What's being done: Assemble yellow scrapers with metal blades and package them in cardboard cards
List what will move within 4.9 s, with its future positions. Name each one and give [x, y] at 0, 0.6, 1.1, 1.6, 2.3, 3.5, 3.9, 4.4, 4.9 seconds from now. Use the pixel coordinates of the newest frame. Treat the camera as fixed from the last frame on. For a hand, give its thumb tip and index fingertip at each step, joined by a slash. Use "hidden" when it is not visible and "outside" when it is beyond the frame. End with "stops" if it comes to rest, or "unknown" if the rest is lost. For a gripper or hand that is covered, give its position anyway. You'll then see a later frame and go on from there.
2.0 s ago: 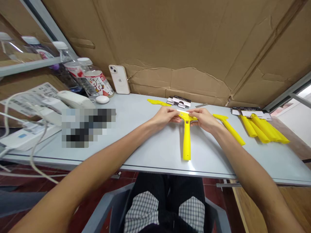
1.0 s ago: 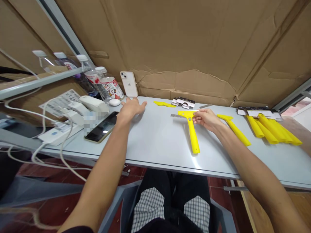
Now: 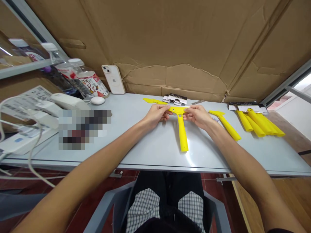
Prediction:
yellow T-shaped scraper: [182, 126] [181, 127] [179, 127] [179, 127] [180, 132] [179, 130] [180, 129] [179, 129] [170, 121]
left hand: [171, 106]/[173, 110] [171, 108]/[173, 112] [170, 110]/[171, 112] [170, 109]/[171, 113] [174, 113]/[175, 117] [172, 111]/[173, 114] [172, 111]/[173, 114] [172, 110]/[173, 112] [180, 120]/[175, 105]
right hand: [182, 111]/[184, 110] [181, 111]/[183, 111] [191, 106]/[189, 108] [198, 113]/[196, 114] [194, 112]/[189, 111] [194, 112]/[189, 113] [194, 113]/[189, 114] [178, 113]/[183, 116] [179, 109]/[182, 112]

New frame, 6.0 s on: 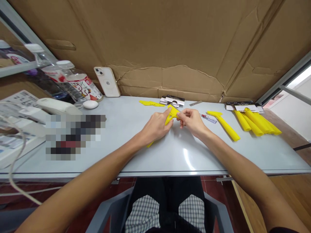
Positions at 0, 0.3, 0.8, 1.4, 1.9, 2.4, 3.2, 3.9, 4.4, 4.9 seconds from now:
yellow T-shaped scraper: [164, 124] [163, 123] [158, 121] [160, 124] stops
left hand: [172, 120]/[173, 112] [171, 119]/[172, 110] [169, 115]/[162, 117] [172, 119]/[167, 118] [172, 119]/[167, 118] [172, 120]/[167, 119] [173, 121]/[170, 120] [174, 121]/[169, 120] [172, 120]/[166, 122] [172, 119]/[166, 121]
right hand: [174, 113]/[179, 118] [174, 107]/[178, 115] [194, 112]/[190, 113] [192, 118]/[189, 119] [189, 109]/[184, 110] [183, 109]/[181, 109] [178, 113]/[177, 116] [178, 114]/[176, 116] [179, 114]/[177, 114] [181, 114]/[177, 115]

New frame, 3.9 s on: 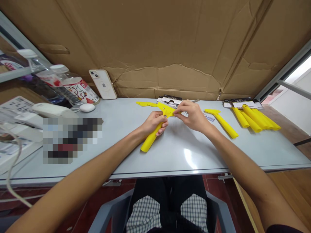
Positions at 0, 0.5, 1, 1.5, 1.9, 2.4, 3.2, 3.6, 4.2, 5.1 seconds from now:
small clear-handled screwdriver: [208, 117] [208, 117] [208, 117] [205, 116] [201, 110] [187, 112] [185, 112] [183, 112] [184, 110] [184, 108]
right hand: [174, 113]/[173, 116] [175, 113]/[174, 114] [178, 113]/[173, 115] [202, 115]/[201, 109] [201, 113]/[198, 112] [186, 113]/[183, 113] [183, 111]/[180, 114] [181, 112]/[177, 113] [181, 107]/[181, 109] [183, 106]/[186, 108]

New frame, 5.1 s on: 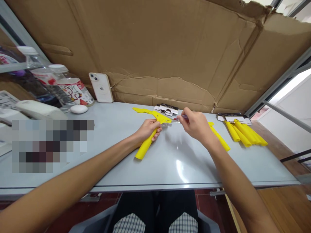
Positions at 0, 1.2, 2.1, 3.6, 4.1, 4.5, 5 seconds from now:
yellow T-shaped scraper: [152, 133] [152, 132] [152, 132] [152, 134] [152, 133] [154, 132] [158, 128]
small clear-handled screwdriver: [181, 118] [180, 117] [181, 118] [181, 122] [179, 120] [182, 124] [194, 121]
left hand: [163, 127]/[159, 126] [163, 127]/[158, 127] [163, 127]/[158, 127] [164, 128]/[159, 129] [164, 127]/[159, 128] [164, 123]/[161, 128] [166, 119]/[163, 121]
right hand: [179, 117]/[182, 119] [180, 118]/[181, 118] [180, 119]/[180, 119] [180, 116]/[187, 122] [178, 121]/[178, 123] [181, 125]/[178, 122] [193, 125]/[191, 123]

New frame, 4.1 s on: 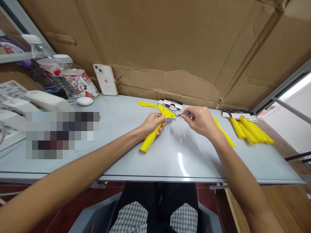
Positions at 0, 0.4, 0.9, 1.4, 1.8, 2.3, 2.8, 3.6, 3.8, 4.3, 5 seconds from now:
yellow T-shaped scraper: [156, 127] [158, 126] [163, 122] [166, 123] [166, 127] stops
small clear-handled screwdriver: [184, 115] [187, 119] [198, 117] [202, 121] [203, 122] hidden hidden hidden hidden hidden hidden
left hand: [168, 122]/[164, 122] [168, 118]/[165, 122] [171, 113]/[168, 115] [172, 114]/[170, 116] [175, 118]/[174, 119] [175, 119]/[173, 119] [175, 119]/[174, 120] [175, 118]/[174, 118] [174, 117]/[174, 116] [178, 121]/[174, 122] [177, 119]/[176, 119]
right hand: [183, 116]/[183, 118] [185, 120]/[182, 117] [197, 121]/[196, 119] [202, 122]/[201, 120] [197, 118]/[197, 116] [192, 119]/[190, 121] [191, 120]/[190, 119] [188, 115]/[188, 117] [183, 108]/[183, 110] [178, 113]/[179, 114] [178, 109]/[181, 111]

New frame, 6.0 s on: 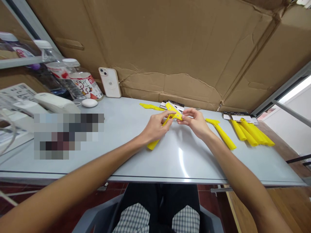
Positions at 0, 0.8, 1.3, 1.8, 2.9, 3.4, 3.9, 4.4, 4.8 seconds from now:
yellow T-shaped scraper: [165, 124] [165, 129] [165, 127] [166, 127] [168, 130] [168, 131] [169, 132] [166, 129] [166, 129]
left hand: [174, 120]/[176, 113] [177, 124]/[178, 116] [172, 120]/[171, 112] [174, 122]/[175, 114] [179, 124]/[180, 119] [180, 124]/[181, 120] [180, 125]/[181, 120] [174, 121]/[173, 115] [174, 121]/[173, 116]
right hand: [179, 116]/[183, 113] [180, 111]/[182, 112] [196, 120]/[191, 120] unknown

